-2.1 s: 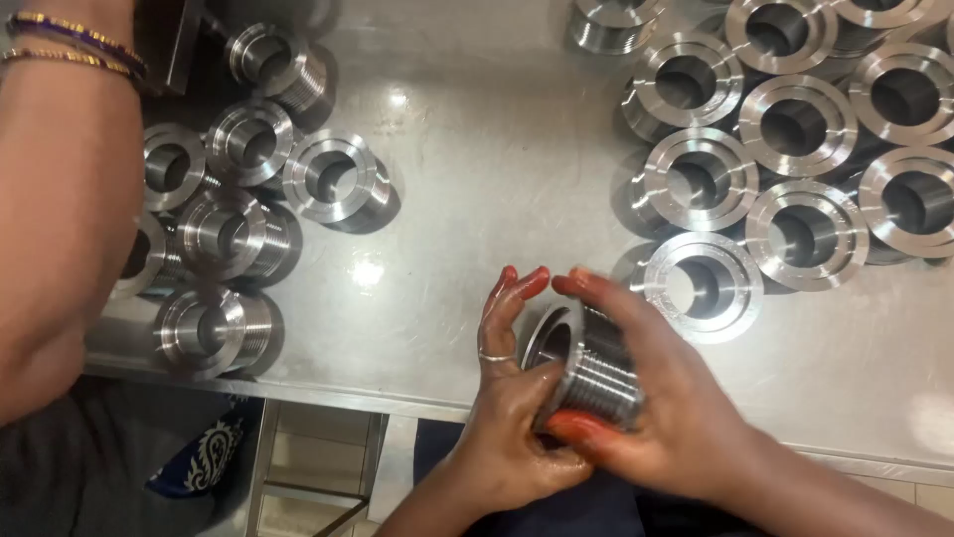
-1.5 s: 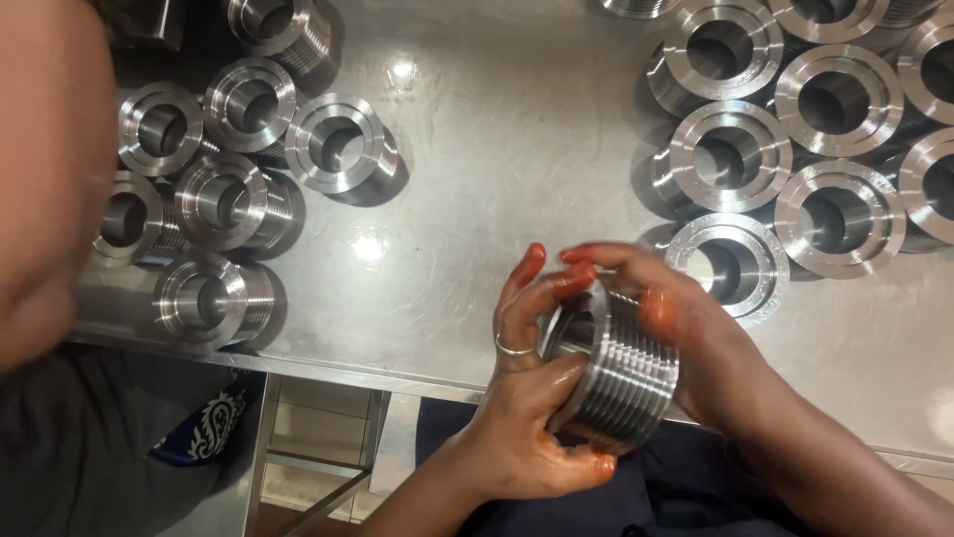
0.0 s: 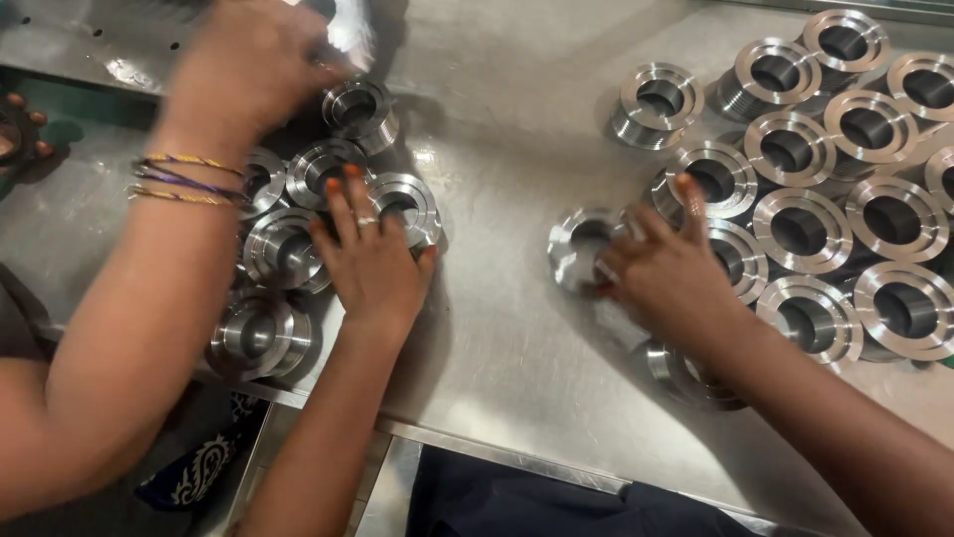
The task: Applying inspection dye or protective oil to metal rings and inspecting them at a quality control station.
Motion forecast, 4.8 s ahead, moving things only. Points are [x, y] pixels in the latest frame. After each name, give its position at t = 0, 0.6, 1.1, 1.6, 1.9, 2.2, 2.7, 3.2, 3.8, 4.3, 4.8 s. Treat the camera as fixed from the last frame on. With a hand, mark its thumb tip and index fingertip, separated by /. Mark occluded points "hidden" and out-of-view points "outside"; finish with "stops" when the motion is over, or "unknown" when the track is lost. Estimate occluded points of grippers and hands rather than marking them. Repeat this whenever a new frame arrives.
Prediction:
grooved steel ring: [590, 249] [641, 168] [641, 168] [641, 168] [641, 168] [641, 168] [641, 168] [641, 168] [641, 168] [641, 168] [642, 71]
grooved steel ring: [400, 215] [600, 338] [626, 341] [624, 352] [618, 360] [624, 344] [616, 330] [609, 353] [590, 297] [628, 236] [610, 156]
left hand: [430, 250]/[387, 215] [626, 440]/[619, 363] [628, 458]/[619, 401] [632, 467]/[625, 401] [607, 464]/[614, 407] [616, 458]/[619, 394] [596, 404]/[595, 314] [502, 324]/[578, 288] [567, 335]/[563, 303] [503, 310]/[507, 291] [502, 315]/[508, 297]
right hand: [602, 305]/[591, 268] [561, 428]/[592, 306] [630, 387]/[608, 298] [651, 361]/[588, 301] [617, 370]/[589, 302] [615, 398]/[599, 292] [626, 357]/[595, 307] [648, 438]/[677, 344] [603, 348]/[603, 307] [612, 293]/[607, 200] [590, 144]/[605, 48]

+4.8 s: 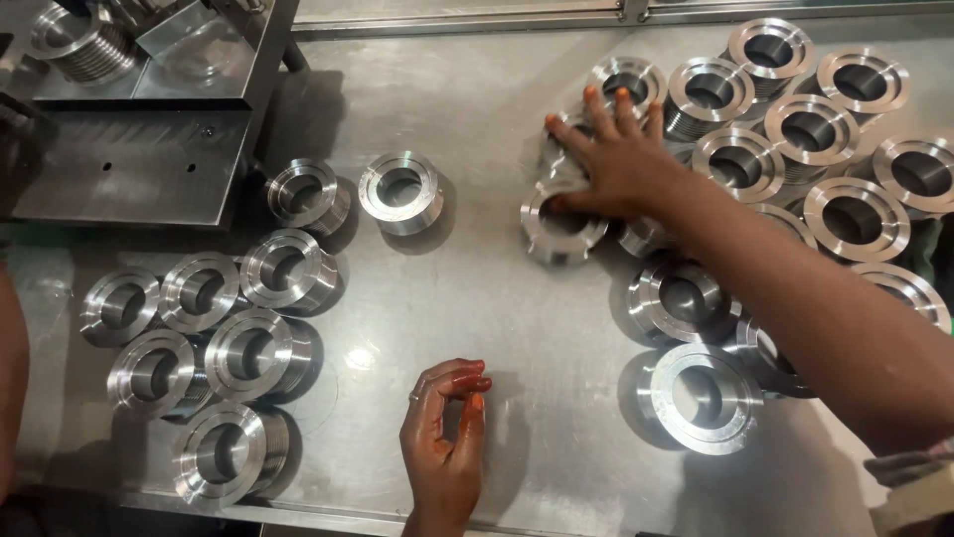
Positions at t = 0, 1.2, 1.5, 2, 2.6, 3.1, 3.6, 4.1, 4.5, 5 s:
grooved steel ring: [572, 145] [633, 148] stops
grooved steel ring: [563, 219] [600, 197] stops
grooved steel ring: [401, 192] [492, 349] [585, 471] [602, 463] [604, 463] [566, 444] [572, 461] [542, 430] [572, 420] [573, 349]
left hand: [478, 394]/[481, 375] [428, 388]/[416, 365] outside/[604, 435] outside/[607, 467] outside/[614, 482] [569, 524]/[554, 373] [485, 412]/[547, 364] [467, 407]/[526, 373] [526, 439]/[554, 386] [416, 413]/[435, 372]
right hand: [545, 207]/[545, 117] [505, 371]/[486, 317] [619, 341]/[575, 349] [629, 397]/[554, 380] [639, 456]/[576, 372] [596, 438]/[568, 368] outside/[632, 447] [565, 508]/[561, 447] [598, 492]/[596, 436] [586, 395]/[582, 356]

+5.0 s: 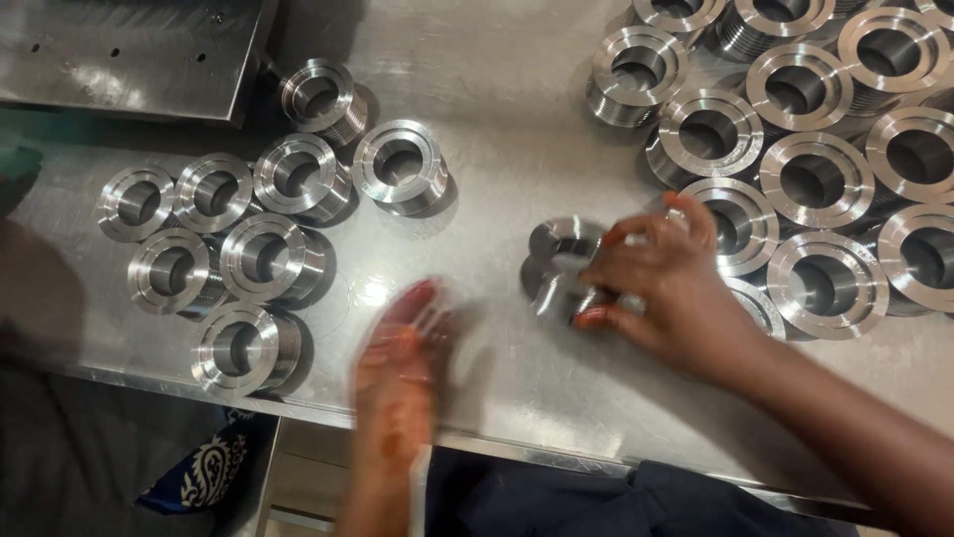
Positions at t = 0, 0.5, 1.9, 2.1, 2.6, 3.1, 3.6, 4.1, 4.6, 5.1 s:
grooved steel ring: [572, 272] [597, 161] stops
grooved steel ring: [243, 349] [269, 350] [607, 417] [599, 406] [605, 404] [545, 386] [555, 398] [604, 247] stops
grooved steel ring: [401, 167] [401, 167] [401, 167] [401, 167] [401, 167] [401, 167] [401, 167] [401, 167] [397, 235] [591, 393]
left hand: [406, 334]/[428, 296] [325, 349]/[296, 351] [610, 497]/[614, 441] [621, 479]/[605, 418] [630, 497]/[618, 400] [464, 356]/[537, 325] [482, 358]/[543, 319] [403, 225]/[355, 184] [434, 261]/[401, 241] [621, 460]/[598, 357]
right hand: [584, 320]/[582, 281] [706, 222]/[729, 199] [649, 373]/[568, 343] [571, 483]/[591, 353] [655, 319]/[575, 350] [561, 496]/[574, 453] [565, 493]/[547, 423] [675, 293]/[679, 299] [713, 317]/[717, 325] [603, 461]/[663, 289]

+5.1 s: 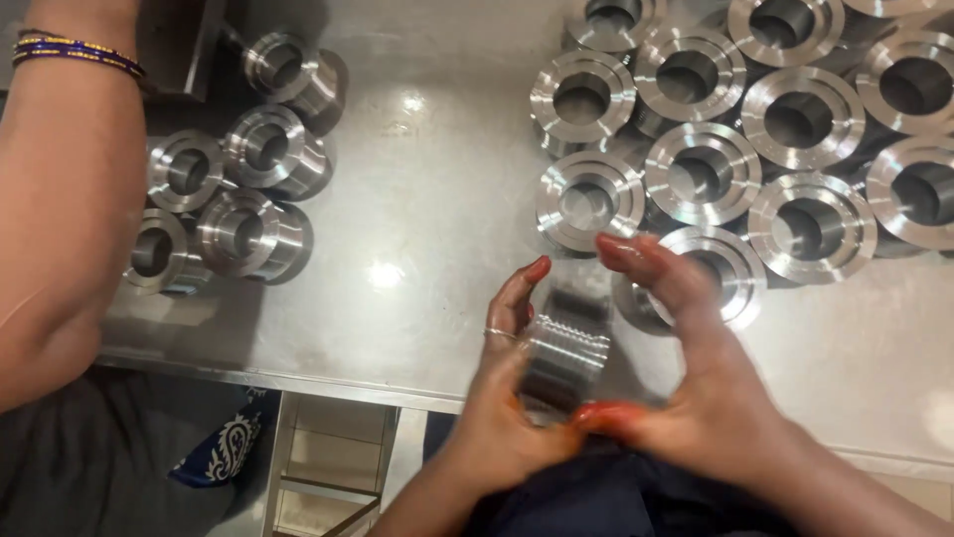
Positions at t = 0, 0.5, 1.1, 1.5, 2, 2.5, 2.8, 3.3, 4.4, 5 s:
grooved steel ring: [566, 352] [607, 378] [598, 369] [596, 374] [606, 375] [593, 357] [612, 367] [612, 363] [586, 347] [558, 353]
left hand: [603, 417]/[577, 314] [612, 452]/[604, 409] [624, 439]/[605, 391] [608, 449]/[592, 414] [618, 469]/[599, 426] [616, 426]/[595, 369] [600, 448]/[612, 389] [620, 436]/[590, 415] [638, 449]/[592, 298] [467, 311]/[532, 268]
right hand: [584, 419]/[643, 236] [633, 301]/[559, 301] [583, 450]/[614, 272] [653, 340]/[586, 249] [669, 354]/[596, 248] [575, 438]/[626, 254] [660, 316]/[572, 264] [620, 429]/[652, 245] [648, 276]/[581, 278] [617, 426]/[635, 336]

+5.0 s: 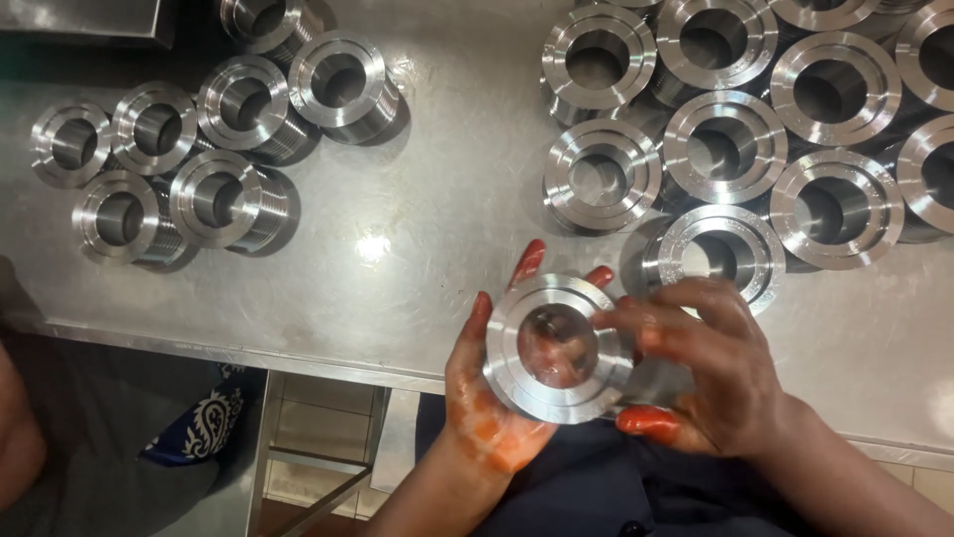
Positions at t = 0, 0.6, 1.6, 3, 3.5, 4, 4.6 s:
grooved steel ring: [601, 175] [601, 175] [601, 175] [601, 175] [601, 175] [595, 169] [572, 188]
grooved steel ring: [559, 349] [566, 347] [579, 326] [597, 331] [562, 322] [591, 303] [591, 303]
left hand: [467, 297]/[536, 253] [507, 325]/[550, 272] [546, 361]/[535, 281] [576, 417]/[623, 313] [504, 302]/[492, 250] [612, 224]/[581, 228] [593, 199]/[566, 206]
right hand: [619, 423]/[643, 330] [572, 432]/[580, 369] [593, 400]/[595, 341] [635, 363]/[599, 347] [595, 372]/[563, 340] [702, 203]/[672, 178] [703, 232]/[647, 203]

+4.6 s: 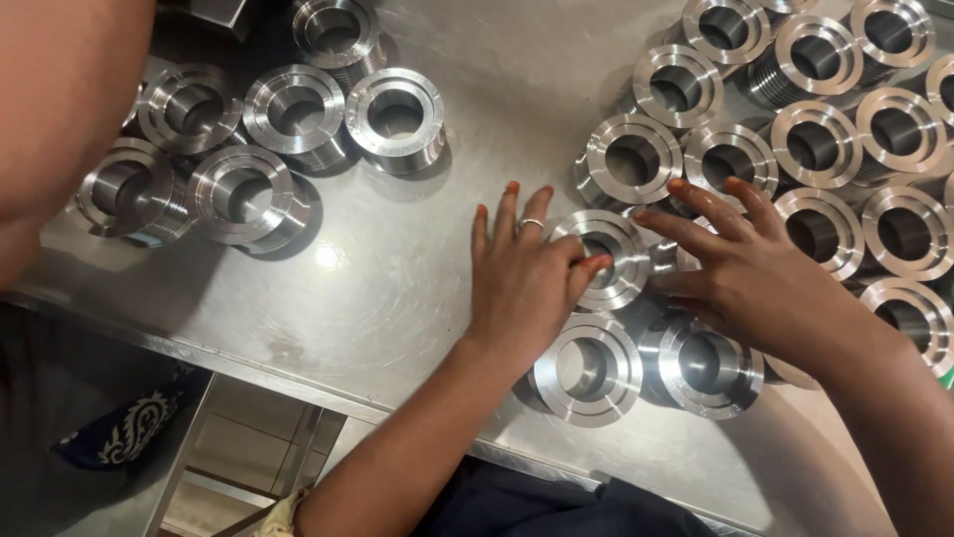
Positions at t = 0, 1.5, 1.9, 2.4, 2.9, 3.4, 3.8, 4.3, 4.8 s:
grooved steel ring: [675, 88] [675, 88] [675, 88] [683, 33] [690, 6] [707, 34] hidden hidden hidden
grooved steel ring: [630, 160] [630, 160] [630, 160] [647, 114] [669, 92] [698, 95] stops
grooved steel ring: [599, 260] [624, 236] [645, 232] [641, 203] [644, 182] [636, 180] stops
grooved steel ring: [586, 368] [609, 339] [638, 317] [661, 284] [671, 256] [652, 271] stops
grooved steel ring: hidden hidden [380, 193] [380, 193] [380, 193] [364, 206] [544, 318] [621, 385] [650, 396]
cluster of steel rings: [817, 216] [882, 195] [878, 198] [859, 176] [864, 176] [841, 203] stops
left hand: [609, 273]/[579, 272] [658, 379]/[648, 268] [697, 381]/[672, 227] [716, 329]/[688, 210] [729, 312]/[689, 184] [405, 212]/[326, 185] [574, 405]/[551, 325] [597, 459]/[609, 408] [626, 465]/[631, 413]
right hand: [692, 326]/[649, 289] [740, 402]/[828, 289] [712, 403]/[754, 264] [735, 335]/[807, 229] [745, 328]/[824, 232] [717, 400]/[752, 301] [573, 404]/[636, 232] [669, 325]/[572, 300] [728, 371]/[599, 301]

